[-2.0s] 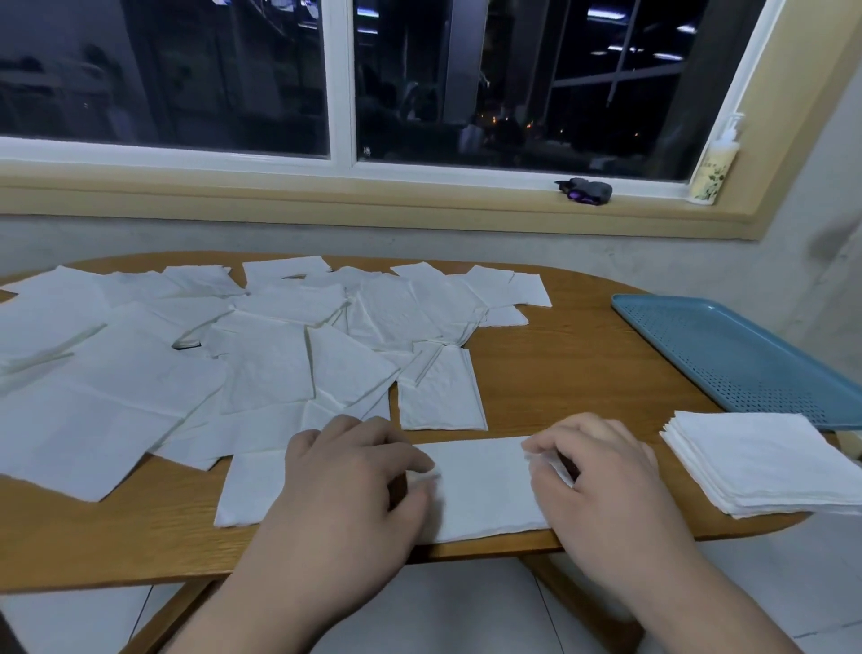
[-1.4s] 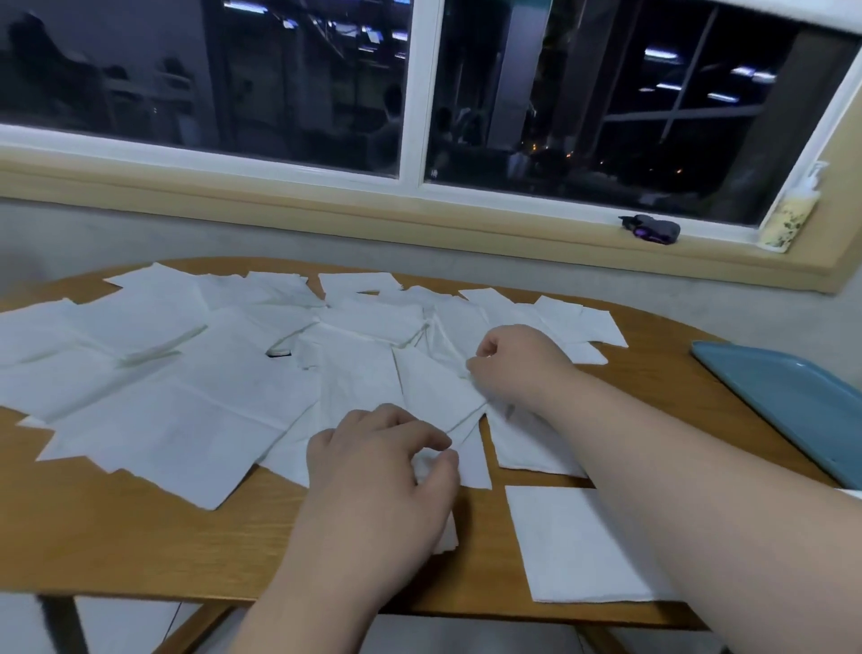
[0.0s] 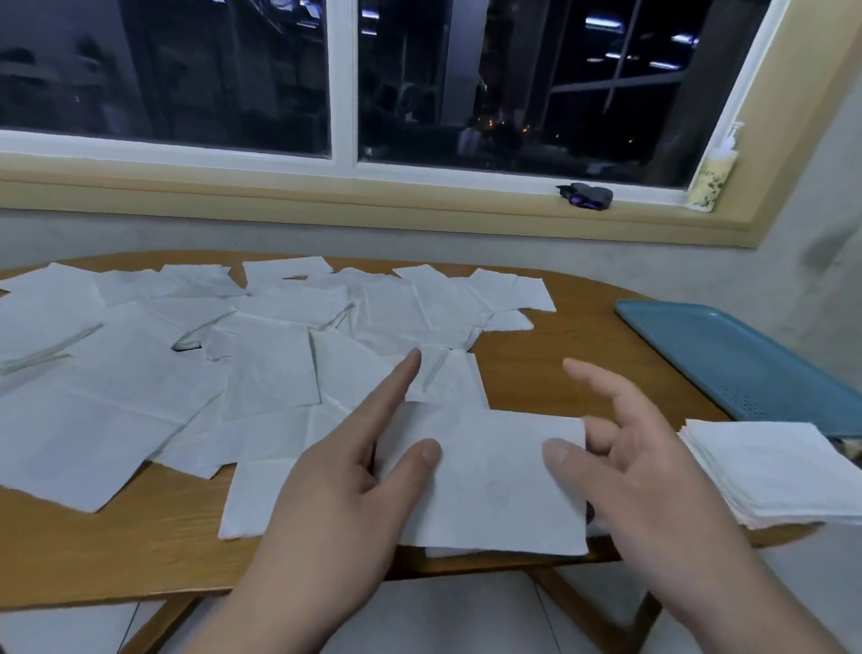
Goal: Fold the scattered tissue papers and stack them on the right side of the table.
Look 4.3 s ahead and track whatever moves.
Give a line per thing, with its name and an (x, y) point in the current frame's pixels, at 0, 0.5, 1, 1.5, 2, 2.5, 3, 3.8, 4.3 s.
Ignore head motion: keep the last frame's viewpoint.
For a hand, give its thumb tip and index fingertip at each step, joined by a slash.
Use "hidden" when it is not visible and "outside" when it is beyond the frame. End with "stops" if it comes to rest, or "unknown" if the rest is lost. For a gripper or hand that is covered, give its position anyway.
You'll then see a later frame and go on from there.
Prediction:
folded white tissue: (485, 477) (521, 486) (514, 488) (508, 496) (498, 493) stops
left hand: (438, 438)/(430, 345) (476, 475)/(509, 469) (463, 483)/(502, 483) (443, 490)/(448, 475) (464, 511)/(469, 509) (451, 496)/(459, 502) (359, 408)/(375, 414) (326, 388)/(341, 392) (322, 393)/(339, 397)
right hand: (540, 439)/(547, 363) (557, 438)/(536, 436) (564, 448)/(530, 427) (560, 458)/(531, 432) (548, 477)/(519, 469) (537, 458)/(523, 469) (416, 330)/(407, 331) (392, 306)/(391, 323) (386, 311)/(386, 327)

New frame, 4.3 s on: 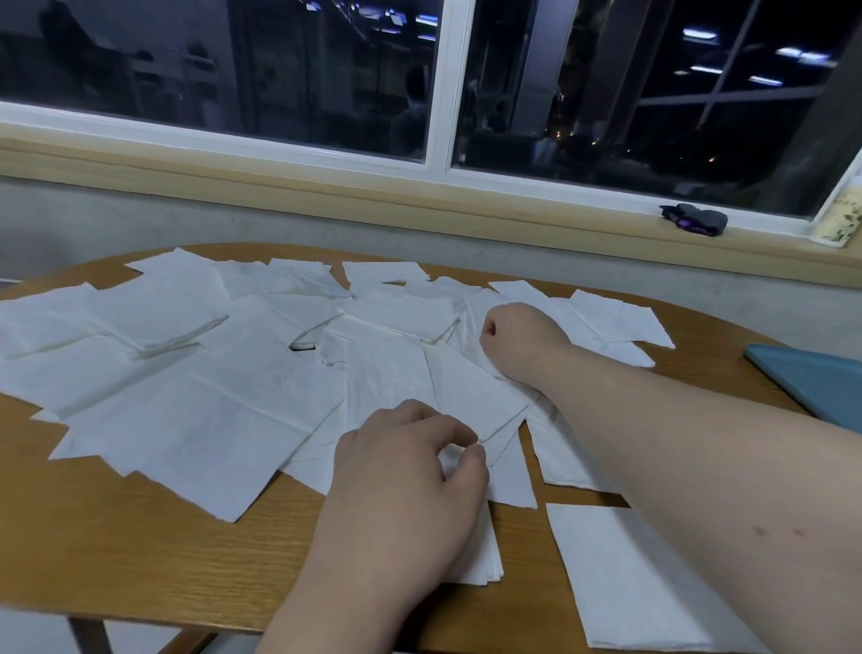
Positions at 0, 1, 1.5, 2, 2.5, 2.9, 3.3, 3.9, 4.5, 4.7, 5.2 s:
folded white tissue: (480, 326) (464, 493) (483, 554) (468, 562) (483, 580) (492, 592) (493, 600) (547, 586) (711, 581) (704, 583) (700, 587)
left hand: (476, 429)/(487, 433) (393, 531)/(436, 528) (428, 531)/(454, 429) (433, 560)/(464, 508) (459, 553)/(480, 534) (464, 578)/(488, 538) (475, 610)/(486, 557) (468, 524)/(522, 528) (641, 560)/(674, 567) (662, 583)/(663, 579) (683, 618)/(669, 592)
right hand: (496, 329)/(494, 346) (544, 583)/(521, 577) (551, 550)/(556, 488) outside/(506, 642) outside outside outside (612, 550)/(618, 463) (757, 517)/(741, 533) (749, 538)/(715, 511) (730, 545)/(684, 505)

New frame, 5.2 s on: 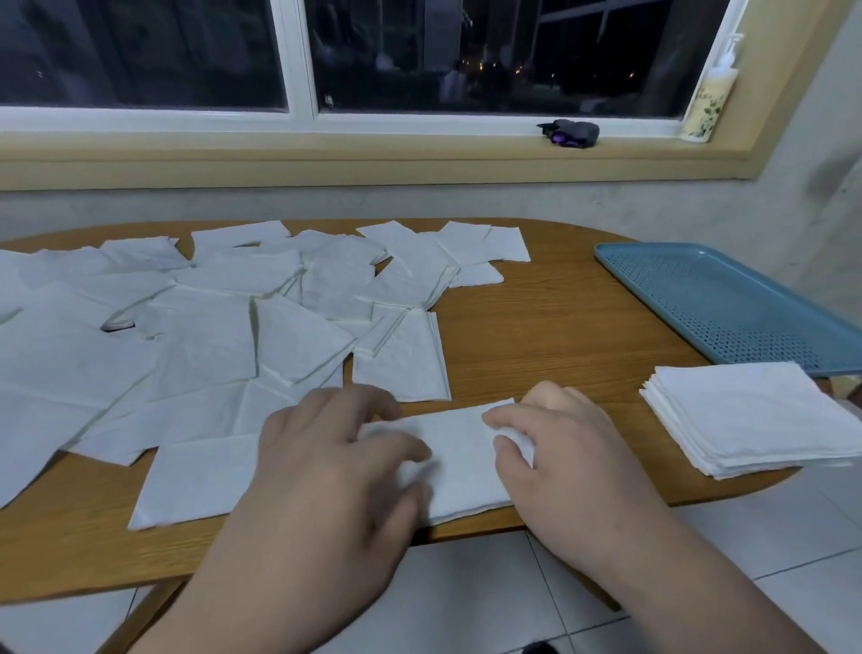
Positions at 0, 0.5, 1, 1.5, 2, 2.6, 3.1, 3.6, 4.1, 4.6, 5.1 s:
folded white tissue: (403, 359) (403, 359) (403, 359) (403, 359) (411, 356) (453, 329) (405, 459) (429, 460) (439, 463) (433, 468) (461, 489)
left hand: (422, 490)/(426, 472) (394, 501)/(411, 497) (389, 495)/(397, 490) (385, 489)/(397, 489) (383, 490)/(396, 488) (385, 490)/(395, 493) (385, 492)/(341, 335) (367, 427)/(398, 412) (368, 441)/(378, 462) (380, 471)/(391, 433) (406, 481)/(445, 434)
right hand: (498, 421)/(474, 396) (476, 457)/(453, 468) (470, 384)/(455, 388) (445, 370)/(465, 377) (451, 346)/(462, 356) (481, 285)/(476, 266) (470, 411)/(446, 381) (496, 409)/(470, 384) (496, 422)/(461, 410) (495, 453)/(477, 448) (520, 494)/(497, 466)

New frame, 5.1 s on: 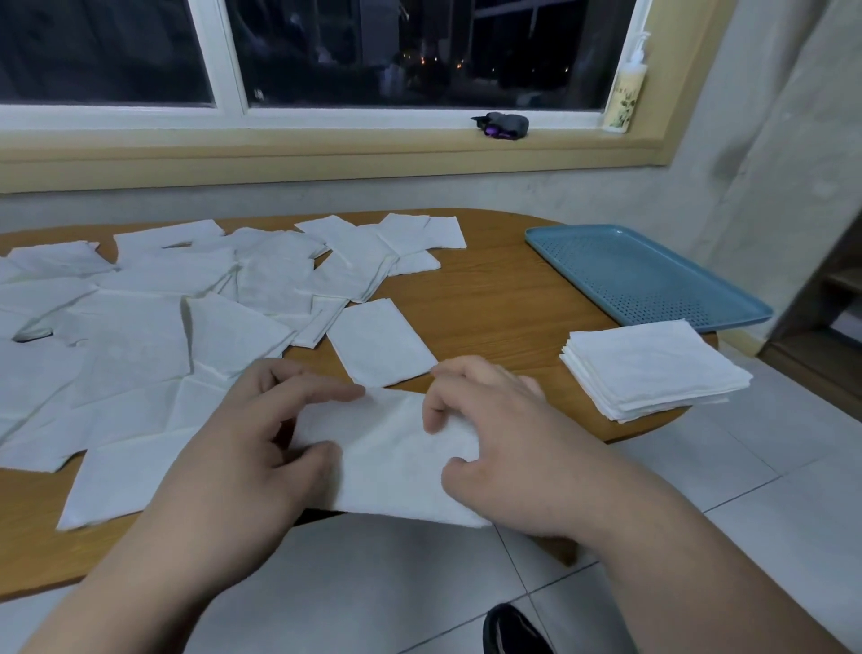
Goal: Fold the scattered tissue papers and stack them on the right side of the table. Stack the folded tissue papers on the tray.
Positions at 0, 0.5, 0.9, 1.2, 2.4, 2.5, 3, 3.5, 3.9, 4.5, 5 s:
thick stack of folded white tissues: (652, 367) (652, 367) (652, 367) (655, 374) (565, 312) (566, 308) (573, 295) stops
folded white tissue: (393, 453) (615, 413) (684, 340) (660, 354) hidden hidden hidden hidden hidden hidden hidden
folded white tissue: (380, 342) (380, 342) (380, 342) (380, 342) (380, 342) (380, 342) (380, 342) (380, 342) (380, 342) (380, 335) (367, 388)
left hand: (341, 452)/(370, 402) (530, 403)/(561, 365) (624, 349)/(636, 310) (616, 359)/(621, 327) (573, 317)/(565, 295) (577, 321)/(563, 287) (571, 297)/(555, 266) (404, 414)/(394, 372) (365, 414)/(371, 386) (363, 406)/(370, 373) (348, 409)/(267, 278)
right hand: (446, 451)/(423, 428) (659, 407)/(670, 404) (719, 304)/(708, 302) (700, 339)/(680, 335) (604, 325)/(607, 313) (602, 320)/(605, 308) (623, 308)/(612, 287) (424, 361)/(411, 344) (419, 344)/(427, 350) (419, 325)/(421, 334) (415, 382)/(381, 365)

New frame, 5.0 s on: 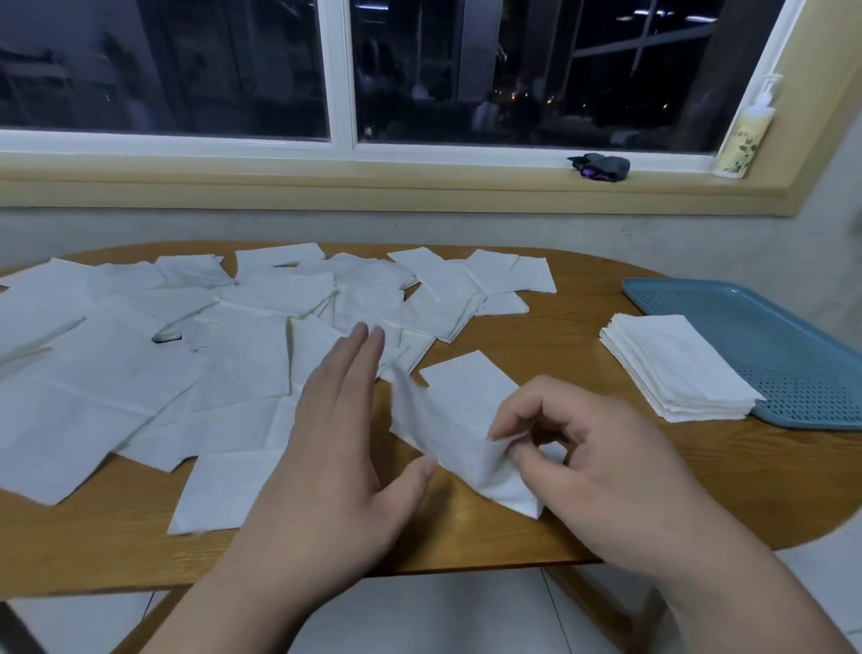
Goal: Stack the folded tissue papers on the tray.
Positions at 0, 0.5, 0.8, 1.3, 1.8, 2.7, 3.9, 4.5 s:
folded white tissue: (461, 445) (477, 503) (475, 521) (455, 508) (482, 524) (475, 545) (519, 552) (519, 552)
folded white tissue: (474, 387) (474, 387) (474, 387) (474, 387) (474, 387) (525, 423) (486, 485) (474, 486)
left hand: (440, 465)/(390, 331) (436, 545)/(443, 546) (431, 566)/(438, 568) (401, 516)/(412, 423) (436, 548)/(463, 523) (413, 547)/(422, 514) (428, 491)/(425, 379) (425, 484)/(435, 457)
right hand: (513, 447)/(485, 429) (535, 583)/(519, 565) (575, 591)/(553, 575) (507, 571)/(488, 489) (528, 506)/(520, 507) (542, 429)/(556, 459) (527, 453)/(566, 470) (531, 482)/(522, 444)

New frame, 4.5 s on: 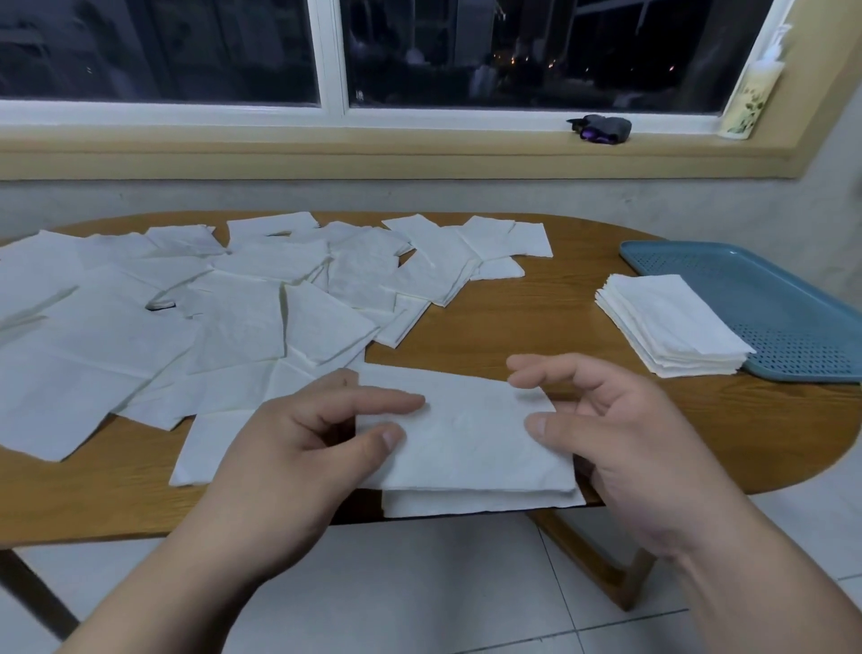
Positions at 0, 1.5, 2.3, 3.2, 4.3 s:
folded white tissue: (465, 432) (478, 451) (477, 459) (473, 470) (473, 470)
folded white tissue: (436, 271) (436, 271) (436, 271) (436, 271) (383, 257)
left hand: (417, 432)/(425, 403) (409, 437)/(431, 402) (428, 465)/(439, 437) (378, 411)/(398, 408) (300, 357)/(304, 300)
right hand: (521, 430)/(511, 392) (524, 428)/(503, 413) (525, 437)/(509, 411) (470, 332)/(455, 328) (395, 229)/(386, 235)

